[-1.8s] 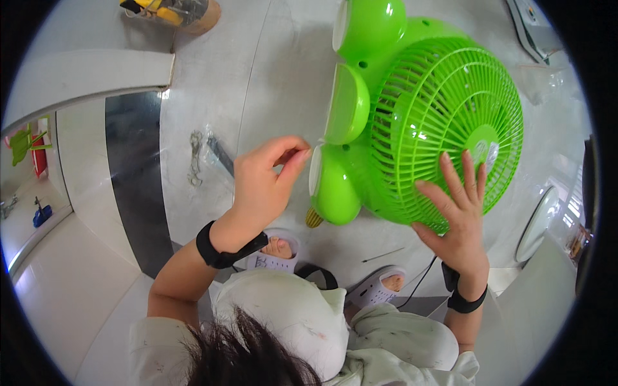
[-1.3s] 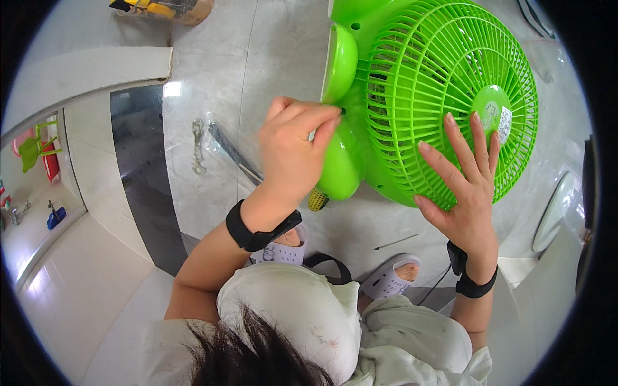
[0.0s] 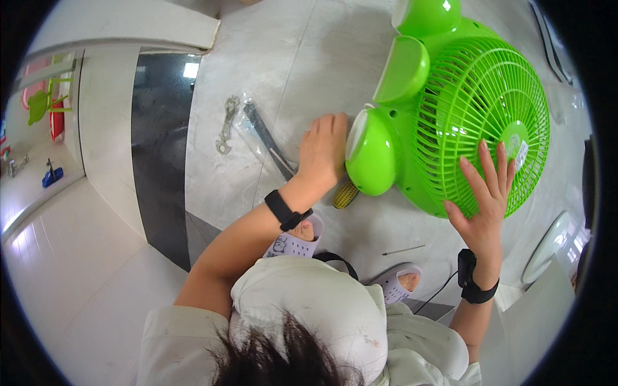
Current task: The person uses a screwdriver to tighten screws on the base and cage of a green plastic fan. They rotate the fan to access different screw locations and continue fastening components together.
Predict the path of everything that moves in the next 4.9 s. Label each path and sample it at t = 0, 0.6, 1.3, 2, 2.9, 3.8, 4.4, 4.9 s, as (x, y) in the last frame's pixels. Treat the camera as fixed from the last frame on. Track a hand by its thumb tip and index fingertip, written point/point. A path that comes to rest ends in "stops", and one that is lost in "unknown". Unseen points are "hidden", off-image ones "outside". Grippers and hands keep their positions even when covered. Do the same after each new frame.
green plastic fan: (459, 116) (465, 122) hidden hidden (479, 117) (514, 118) (470, 114) (477, 121)
yellow and green screwdriver: (346, 195) (330, 199) (406, 122) (436, 111) hidden hidden hidden (518, 104)
left hand: (341, 146)/(342, 120) (321, 215)/(316, 200) (291, 133)/(304, 89) (322, 121)/(342, 85) (410, 149)/(430, 145) (448, 119)/(476, 101) (400, 54)/(420, 16) (406, 49)/(404, 15)
right hand: (452, 200)/(459, 160) (446, 191)/(459, 148) unknown

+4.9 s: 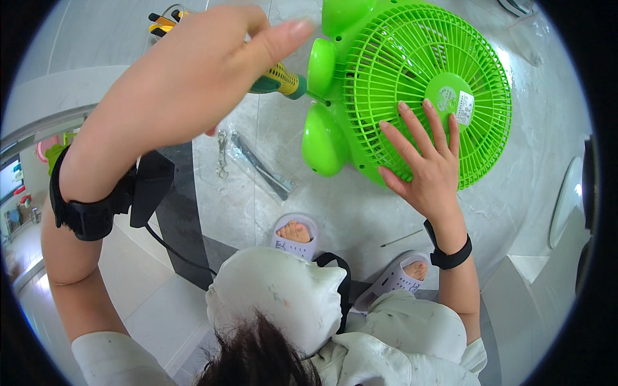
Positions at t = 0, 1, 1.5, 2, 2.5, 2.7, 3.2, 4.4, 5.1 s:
green plastic fan: (415, 95) (445, 98) (445, 98) (447, 78) (452, 93) (456, 104) hidden (401, 92) (402, 92)
yellow and green screwdriver: (285, 82) hidden hidden hidden hidden hidden hidden (244, 113) (253, 109)
left hand: (269, 77)/(269, 51) (286, 120)/(295, 92) (276, 132)/(285, 104) (295, 129)/(307, 105) (299, 123)/(311, 99) (295, 116)/(308, 89) (259, 131)/(271, 100) (235, 129)/(234, 101) (241, 123)/(238, 96)

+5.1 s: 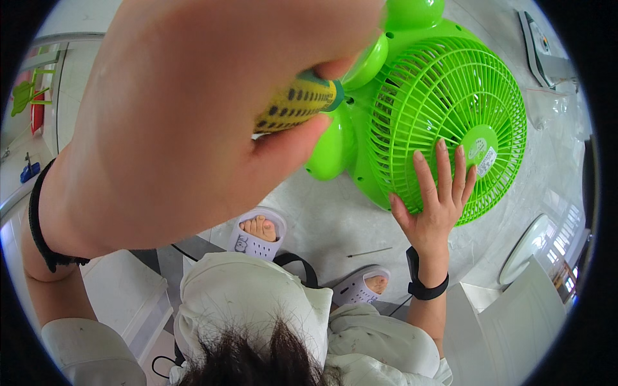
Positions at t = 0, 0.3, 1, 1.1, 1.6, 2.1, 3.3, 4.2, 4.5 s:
green plastic fan: (432, 121) (450, 132) (439, 130) (438, 129) (446, 142) (452, 142) (448, 138) stops
yellow and green screwdriver: (307, 99) (330, 76) (372, 37) (348, 80) (334, 100) (327, 105) (344, 74) (362, 80) (329, 78)
left hand: (270, 112)/(299, 72) (301, 132)/(334, 107) (398, 85)/(343, 43) (403, 48)/(330, 46) (315, 78)/(360, 64) (330, 76)/(344, 46) (329, 75)/(350, 52) (319, 79)/(357, 72) (347, 73)/(333, 42)

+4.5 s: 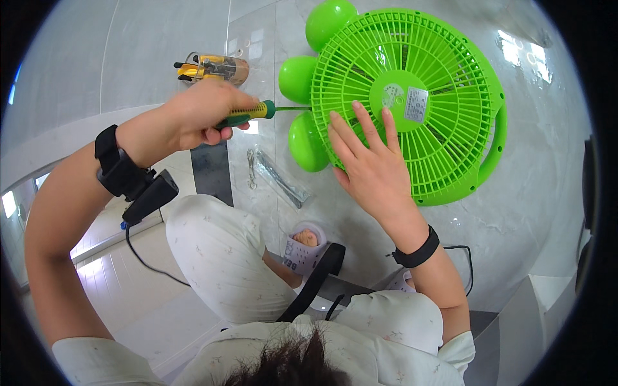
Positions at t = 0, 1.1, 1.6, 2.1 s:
yellow and green screwdriver: (254, 112) (267, 101) (255, 98) (249, 107)
left hand: (259, 105)/(250, 93) (265, 100)/(259, 82) (255, 101)/(256, 89) (257, 107)/(253, 92)

